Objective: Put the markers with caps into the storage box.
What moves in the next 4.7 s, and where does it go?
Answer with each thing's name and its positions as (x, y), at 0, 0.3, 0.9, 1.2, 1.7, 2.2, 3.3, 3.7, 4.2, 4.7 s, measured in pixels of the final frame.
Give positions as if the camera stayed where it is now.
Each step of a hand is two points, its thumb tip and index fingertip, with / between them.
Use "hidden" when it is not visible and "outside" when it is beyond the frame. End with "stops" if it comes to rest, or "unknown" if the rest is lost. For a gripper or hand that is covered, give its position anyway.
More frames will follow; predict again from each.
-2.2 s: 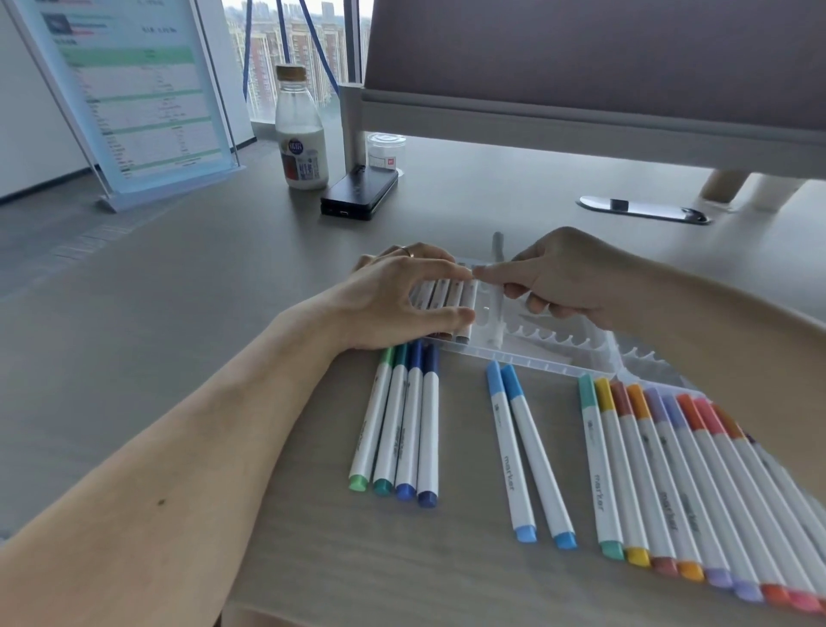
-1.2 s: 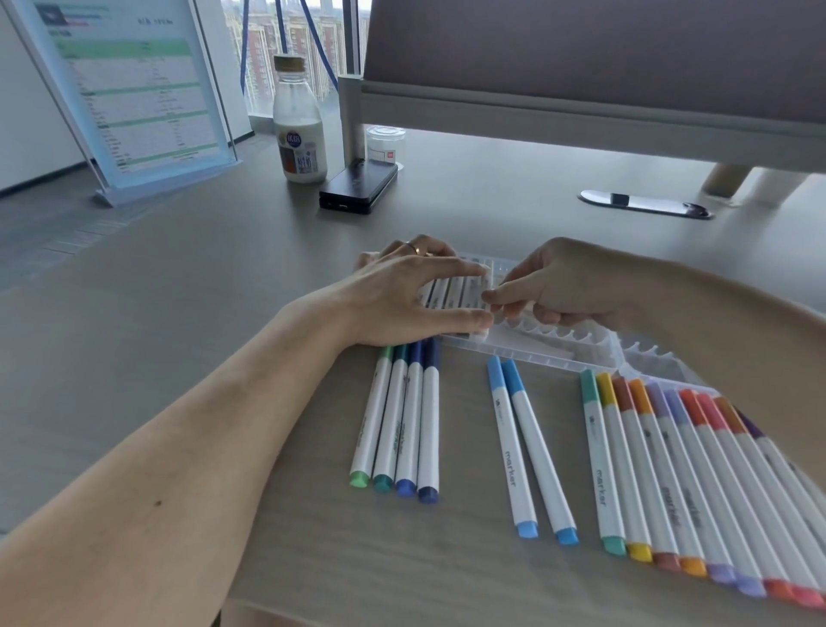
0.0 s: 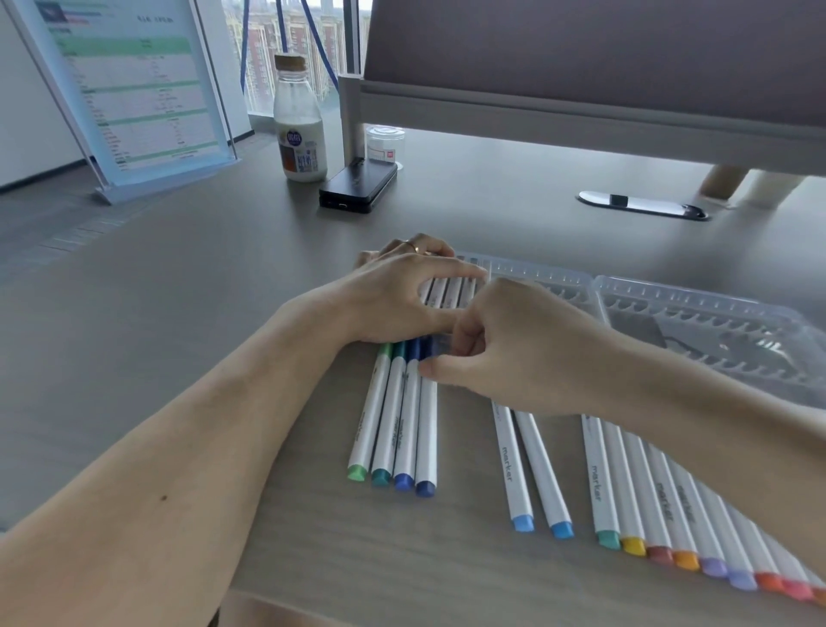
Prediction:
navy-capped marker: (427, 414) (465, 425) (504, 320) (520, 285) (484, 285) (476, 296) stops
royal blue-capped marker: (409, 412) (409, 412) (409, 412) (409, 412) (409, 412) (409, 412) (409, 412) (409, 412) (411, 409) (467, 410)
clear plastic storage box: (601, 318) (601, 318) (601, 318) (603, 323) (586, 320) (584, 322) (586, 324) (586, 325) (580, 315) (580, 315)
left hand: (473, 313)/(487, 270) (484, 316)/(486, 270) (485, 316)/(483, 272) (490, 320)/(487, 272) (471, 322)/(466, 269) (486, 315)/(477, 255) (484, 315)/(480, 267) (487, 315)/(481, 268) (465, 301)/(482, 268) (470, 301)/(482, 266)
right hand: (418, 355)/(469, 380) (459, 360)/(508, 383) (493, 270)/(494, 309) (521, 267)/(516, 278) (489, 270)/(486, 285) (469, 290)/(488, 280) (464, 296)/(485, 309) (468, 294)/(488, 300) (404, 362)/(461, 380) (437, 362)/(485, 378)

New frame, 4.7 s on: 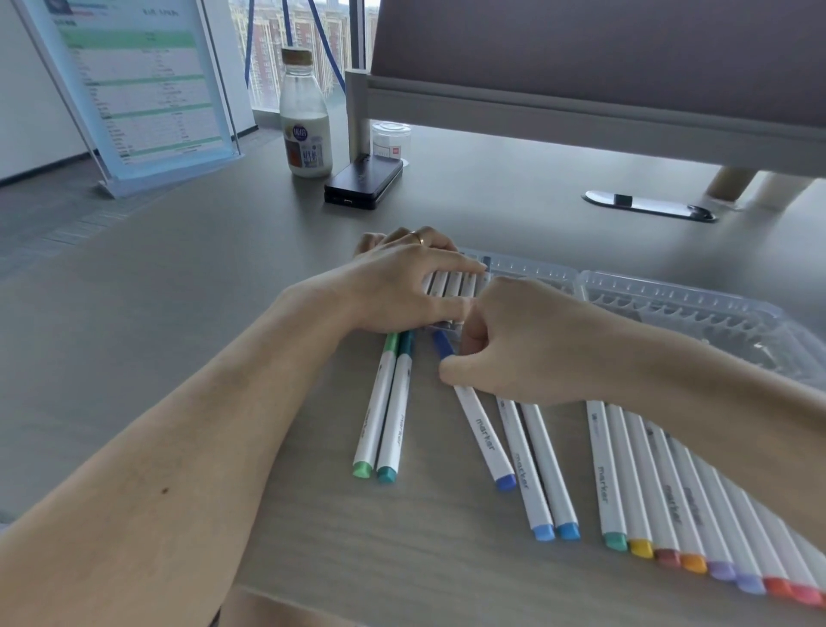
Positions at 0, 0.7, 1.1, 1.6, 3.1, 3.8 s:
royal blue-capped marker: (472, 408) (521, 287) (500, 292) stops
sky blue-capped marker: (542, 447) (542, 447) (542, 447) (542, 447) (539, 449) (537, 321)
left hand: (476, 299)/(488, 264) (486, 300)/(486, 262) (486, 301)/(486, 264) (488, 300)/(486, 264) (521, 316)/(513, 267) (514, 317)/(507, 267)
right hand: (444, 360)/(491, 377) (516, 273)/(513, 281) (487, 275)/(504, 302) (490, 292)/(508, 310) (506, 360)/(557, 386) (531, 279)/(523, 299)

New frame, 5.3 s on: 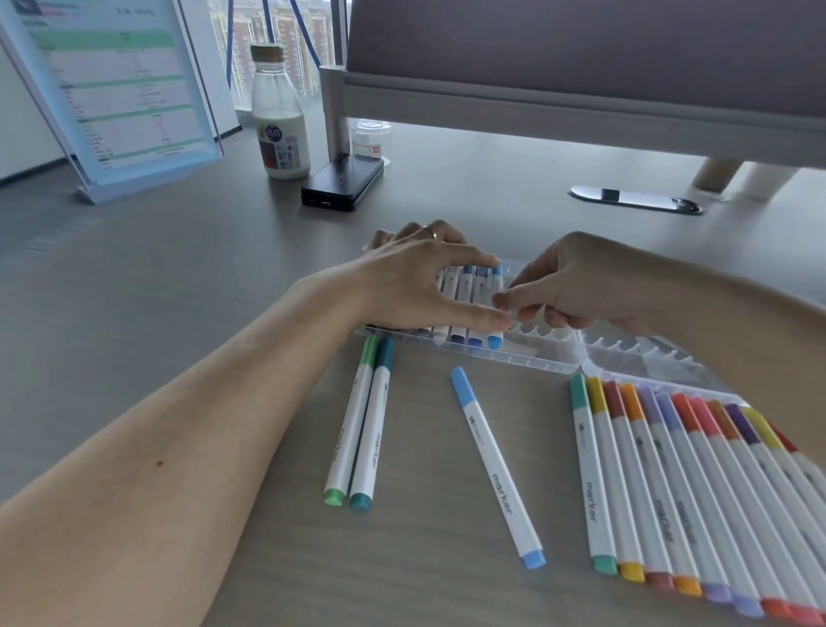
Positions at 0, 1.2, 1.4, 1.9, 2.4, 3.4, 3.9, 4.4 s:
light blue-capped marker: (496, 465) (496, 465) (496, 465) (495, 466) (525, 314) (502, 301) stops
left hand: (510, 318)/(501, 261) (508, 325)/(499, 267) (506, 317)/(498, 265) (503, 314)/(500, 266) (507, 315)/(495, 269) (491, 314)/(486, 262) (516, 322)/(502, 255) (518, 323)/(504, 264)
right hand: (488, 302)/(506, 320) (489, 287)/(510, 312) (487, 299)/(528, 337) (445, 404)/(504, 411) (517, 271)/(510, 299) (492, 279)/(510, 293) (490, 286)/(509, 302) (491, 298)/(511, 313)

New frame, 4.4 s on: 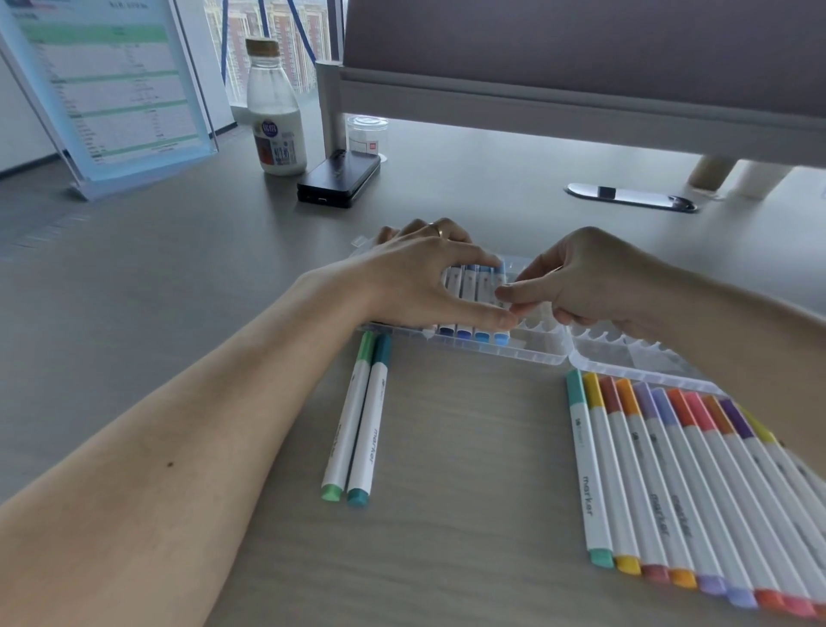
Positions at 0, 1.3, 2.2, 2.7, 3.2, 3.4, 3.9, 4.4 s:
light blue-capped marker: (501, 303) (479, 295) stops
dark teal-capped marker: (372, 419) (372, 417) (521, 299) (533, 270) (502, 298) (499, 297) stops
clear plastic storage box: (563, 317) (560, 312) (560, 313) (544, 308) stops
left hand: (515, 319)/(502, 260) (477, 299)/(500, 260) (510, 319)/(496, 267) (487, 314)/(480, 258) (516, 313)/(507, 247) (516, 308)/(500, 253) (515, 315)/(497, 259) (513, 315)/(498, 258)
right hand: (488, 294)/(509, 309) (351, 365)/(419, 386) (512, 291)/(503, 302) (504, 275)/(525, 295) (475, 265)/(514, 305) (478, 276)/(512, 310) (486, 293)/(513, 319) (490, 282)/(515, 310)

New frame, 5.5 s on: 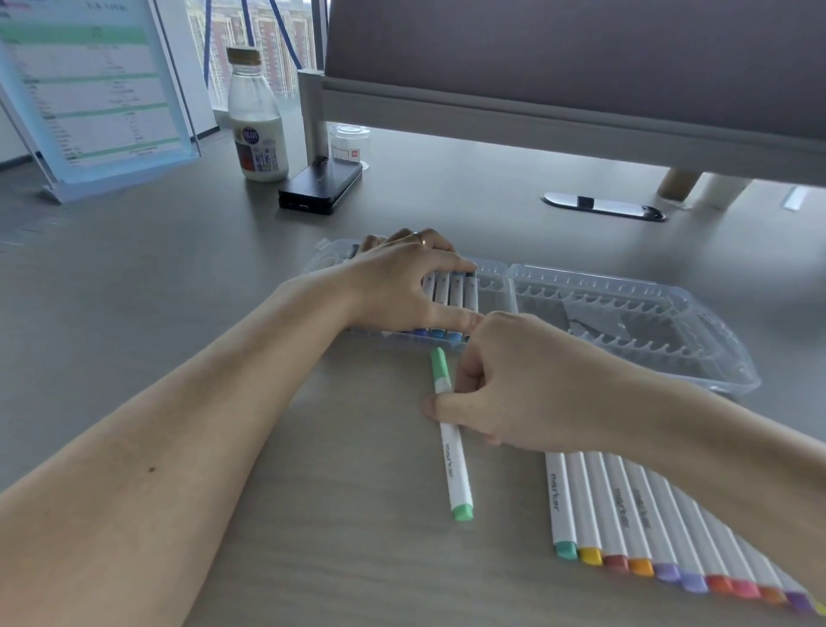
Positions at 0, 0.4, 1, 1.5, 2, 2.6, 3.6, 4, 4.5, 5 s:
light green-capped marker: (450, 433) (479, 442) (479, 442) (479, 442) (479, 442) (479, 442) (473, 444) (493, 364) (493, 282) (484, 303)
mint green-capped marker: (556, 474) (556, 474) (538, 454) (500, 287) (479, 304) (477, 305) hidden hidden (468, 305) (468, 305)
left hand: (484, 319)/(477, 268) (491, 322)/(477, 269) (489, 321)/(475, 267) (482, 320)/(469, 268) (491, 320)/(485, 250) (493, 322)/(478, 264) (483, 318)/(479, 269) (479, 319)/(481, 286) (462, 285)/(480, 263) (508, 326)/(495, 245)
right hand: (432, 397)/(496, 418) (492, 350)/(548, 418) (507, 393)/(557, 435) (499, 275)/(503, 293) (466, 284)/(489, 301) (470, 300)/(481, 300) (433, 367)/(505, 394) (467, 310)/(481, 344) (488, 253)/(495, 264) (479, 292)/(493, 284)

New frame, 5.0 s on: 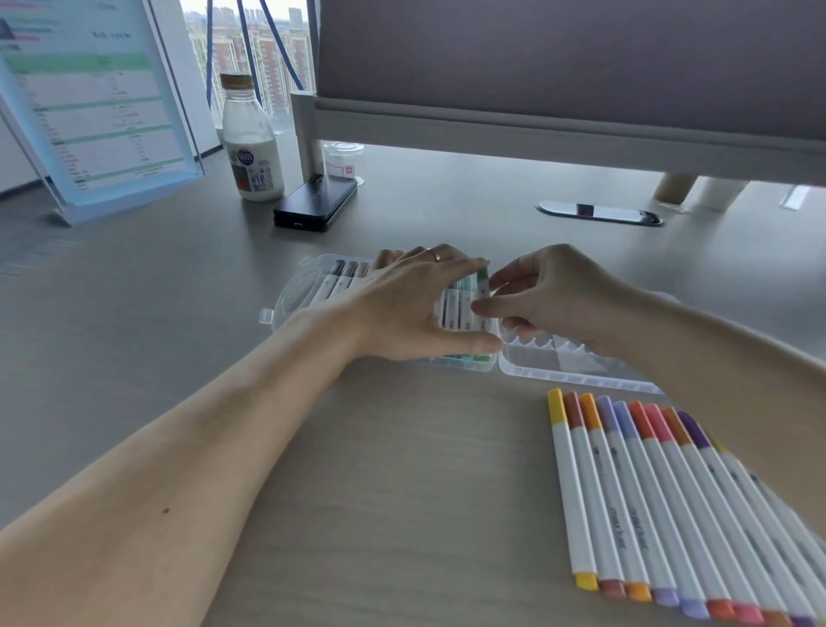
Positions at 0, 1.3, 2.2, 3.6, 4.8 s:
red-capped marker: (790, 521) (790, 521) (790, 521) (793, 523) (590, 300)
pink-capped marker: (813, 523) (813, 523) (813, 523) (798, 524) (793, 531)
left hand: (500, 341)/(486, 258) (500, 341)/(483, 282) (510, 339)/(484, 282) (581, 349)/(534, 288) (564, 346)/(536, 290)
right hand: (471, 307)/(485, 298) (481, 323)/(489, 289) (574, 278)/(584, 289) (733, 442)/outside (578, 290)/(576, 300)

